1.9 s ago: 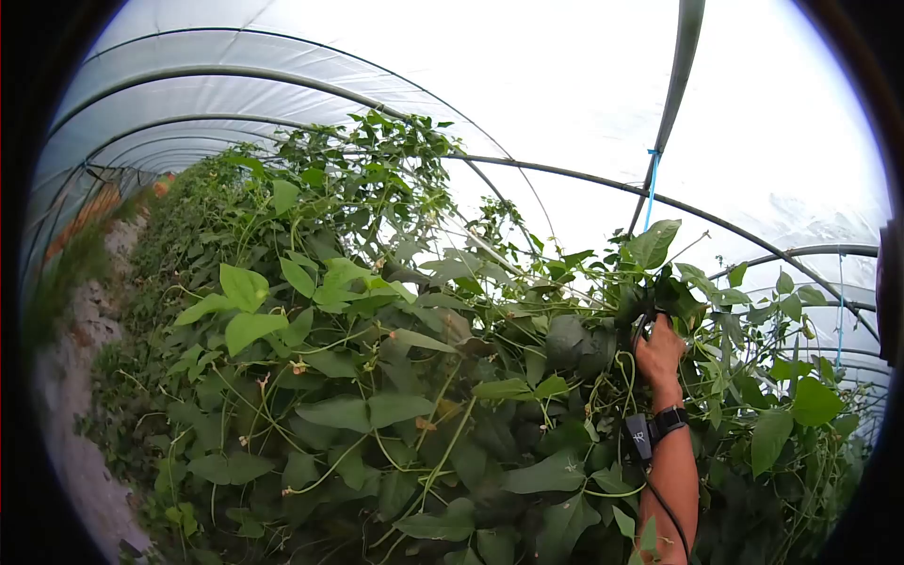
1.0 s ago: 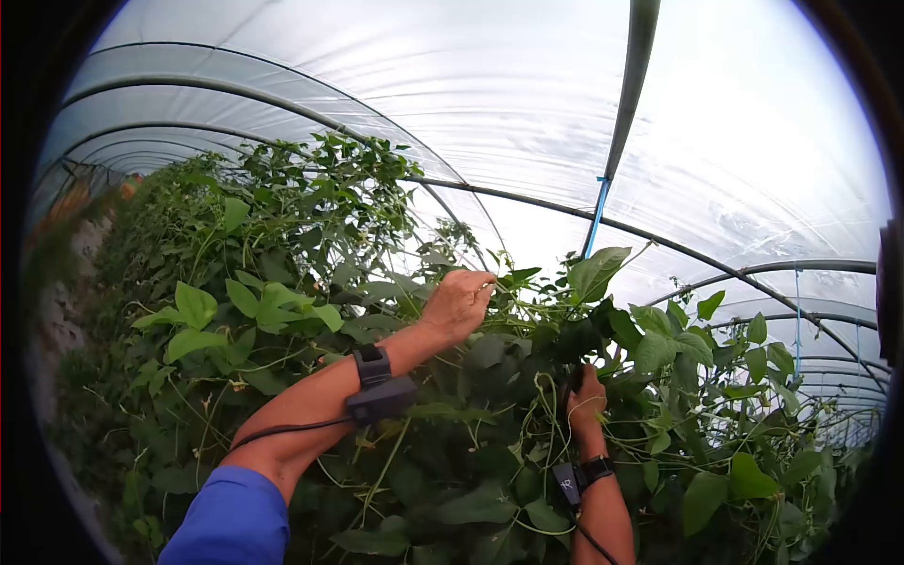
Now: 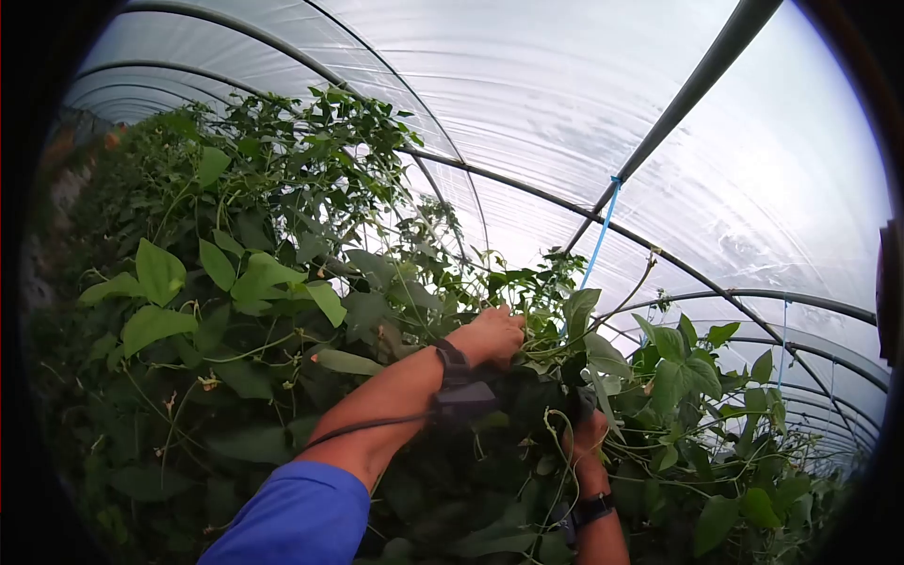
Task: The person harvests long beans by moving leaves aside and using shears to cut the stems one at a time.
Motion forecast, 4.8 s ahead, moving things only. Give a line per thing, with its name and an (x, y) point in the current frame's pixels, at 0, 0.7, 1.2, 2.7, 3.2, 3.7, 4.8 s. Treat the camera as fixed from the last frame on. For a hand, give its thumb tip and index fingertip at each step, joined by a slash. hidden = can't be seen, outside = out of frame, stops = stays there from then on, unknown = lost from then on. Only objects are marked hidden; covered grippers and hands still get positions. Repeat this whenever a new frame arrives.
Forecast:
black shears: (581, 407) (577, 275) (530, 313) (510, 519) outside outside (713, 404)
left hand: (502, 356)/(504, 351) (500, 364)/(498, 356) (501, 368)/(499, 362) (495, 377)/(504, 356) (411, 483)/(423, 459) (411, 528)/(406, 492) (403, 520)/(396, 493)
right hand: (558, 413)/(573, 389) (585, 302)/(599, 297) (539, 321)/(548, 317) (507, 521)/(517, 518) outside outside (704, 382)/(701, 408)

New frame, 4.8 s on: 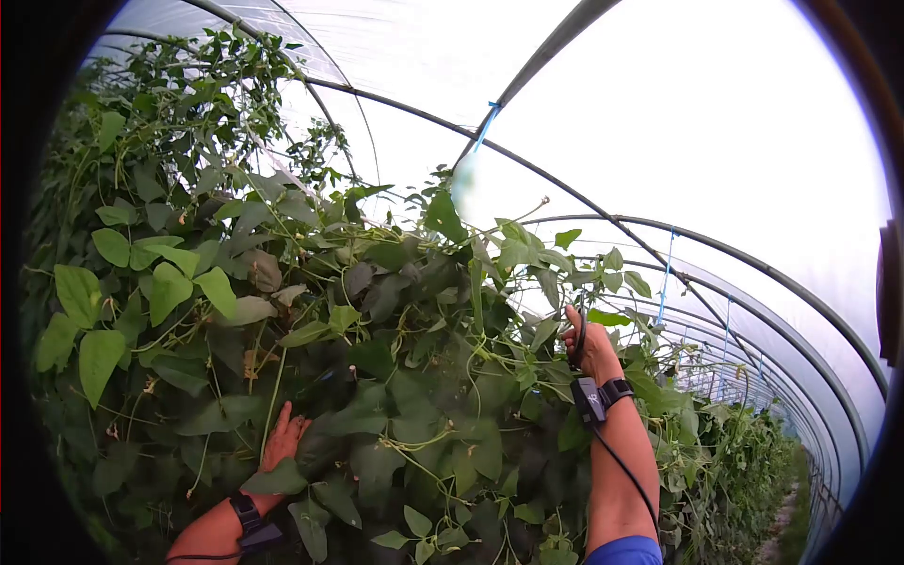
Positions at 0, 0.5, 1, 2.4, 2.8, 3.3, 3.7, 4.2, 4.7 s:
black shears: (581, 325) (572, 318) (568, 307) outside outside outside outside outside outside
left hand: (314, 442)/(303, 418) (320, 452)/(310, 426) (322, 459)/(318, 435) (295, 463)/(300, 432) (307, 478)/(301, 449) outside/(296, 556) outside (487, 518)/(477, 495) outside
right hand: (570, 304)/(569, 328) (563, 296)/(566, 320) (562, 284)/(564, 307) outside outside outside outside outside outside

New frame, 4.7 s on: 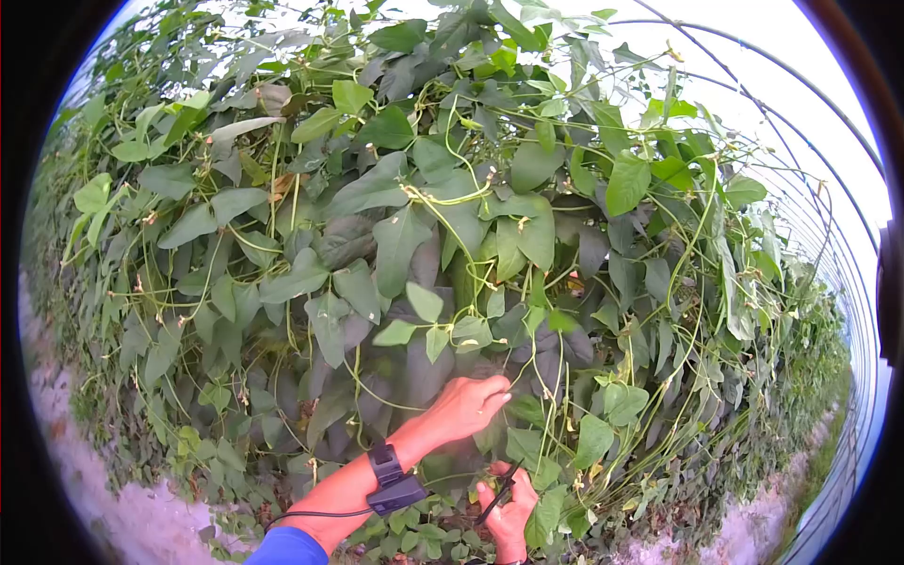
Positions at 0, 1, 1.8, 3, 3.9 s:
black shears: (506, 483) (467, 429) (408, 520) (268, 541) (218, 555)
thin green bean stem: (525, 363) (440, 419) hidden hidden hidden
left hand: (508, 397)/(503, 391) (427, 461)/(425, 460) outside/(393, 561) outside outside
right hand: (478, 486)/(499, 469) (447, 425)/(466, 447) (391, 513)/(412, 495) (254, 537)/(272, 547) (206, 554)/(224, 561)

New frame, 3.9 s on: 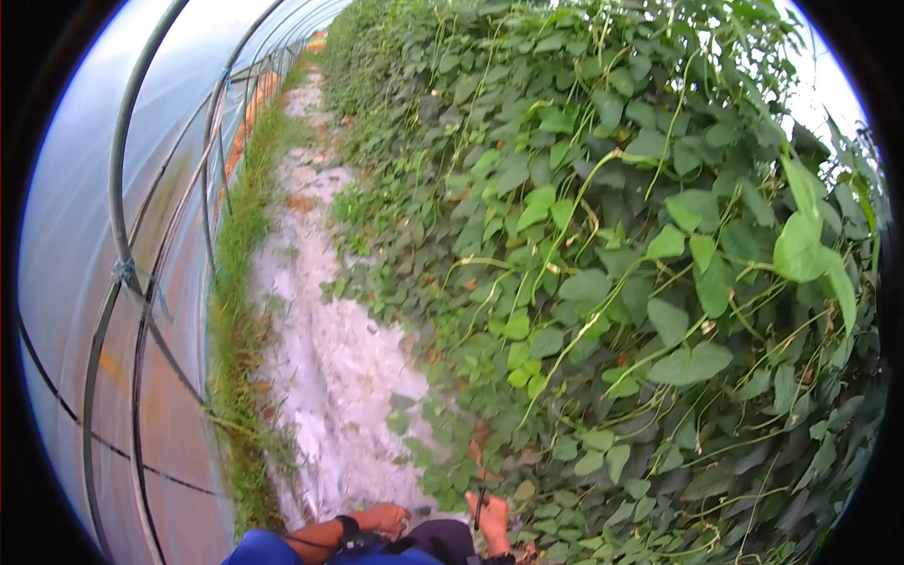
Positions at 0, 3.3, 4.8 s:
black shears: (480, 501) hidden (494, 138)
leafy bean vine shoot: hidden (484, 81) (456, 116)
left hand: (402, 528)/(408, 520) (460, 86)/(469, 89) (442, 108)/(448, 115)
right hand: (468, 494)/(476, 507) (459, 229)/(468, 236) (482, 133)/(485, 150)

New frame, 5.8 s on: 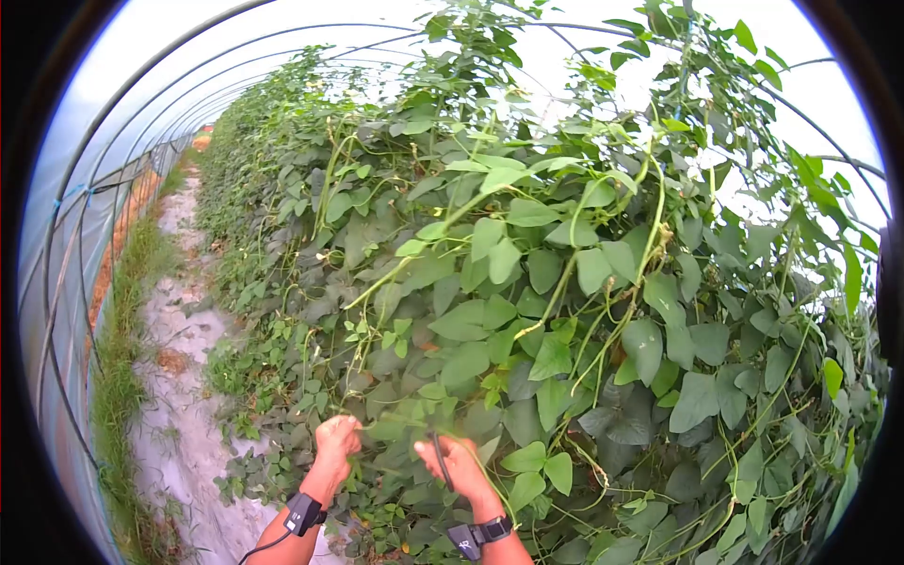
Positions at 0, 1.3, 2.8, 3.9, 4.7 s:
black shears: (436, 446) outside (529, 544) (557, 542) (624, 490)
leafy bean vine shoot: (388, 421) (508, 539) (501, 504) (481, 516) (457, 516)
left hand: (351, 418)/(357, 427) (493, 528)/(502, 525) (503, 504)/(507, 499) (487, 512)/(490, 513) (473, 512)/(475, 515)
right hand: (417, 447)/(433, 463) outside (512, 547)/(513, 549) (543, 538)/(538, 543) (635, 479)/(605, 487)

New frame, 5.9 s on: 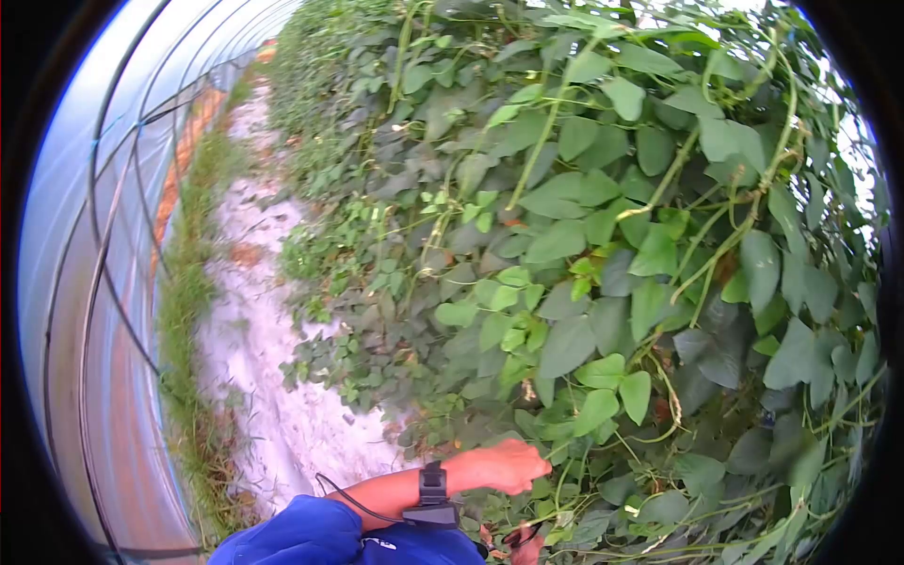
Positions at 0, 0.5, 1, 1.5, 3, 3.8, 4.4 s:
black shears: (523, 535) (479, 530) (463, 466) (441, 373) (722, 213) (760, 186) (773, 176)
leafy bean vine shoot: (473, 212) (473, 212) (473, 212) (441, 234) (478, 141) hidden hidden
left hand: (525, 487)/(532, 471) (487, 495)/(493, 478) (415, 279)/(419, 231) (397, 283)/(389, 292) (434, 335)/(436, 300) (807, 159)/(828, 126) (734, 156)/(714, 138)
right hand: (517, 533)/(520, 524) (473, 523)/(471, 521) (455, 510)/(456, 514) (423, 370)/(430, 381) (659, 208)/(686, 205) (771, 140)/(751, 143) (763, 161)/(774, 180)

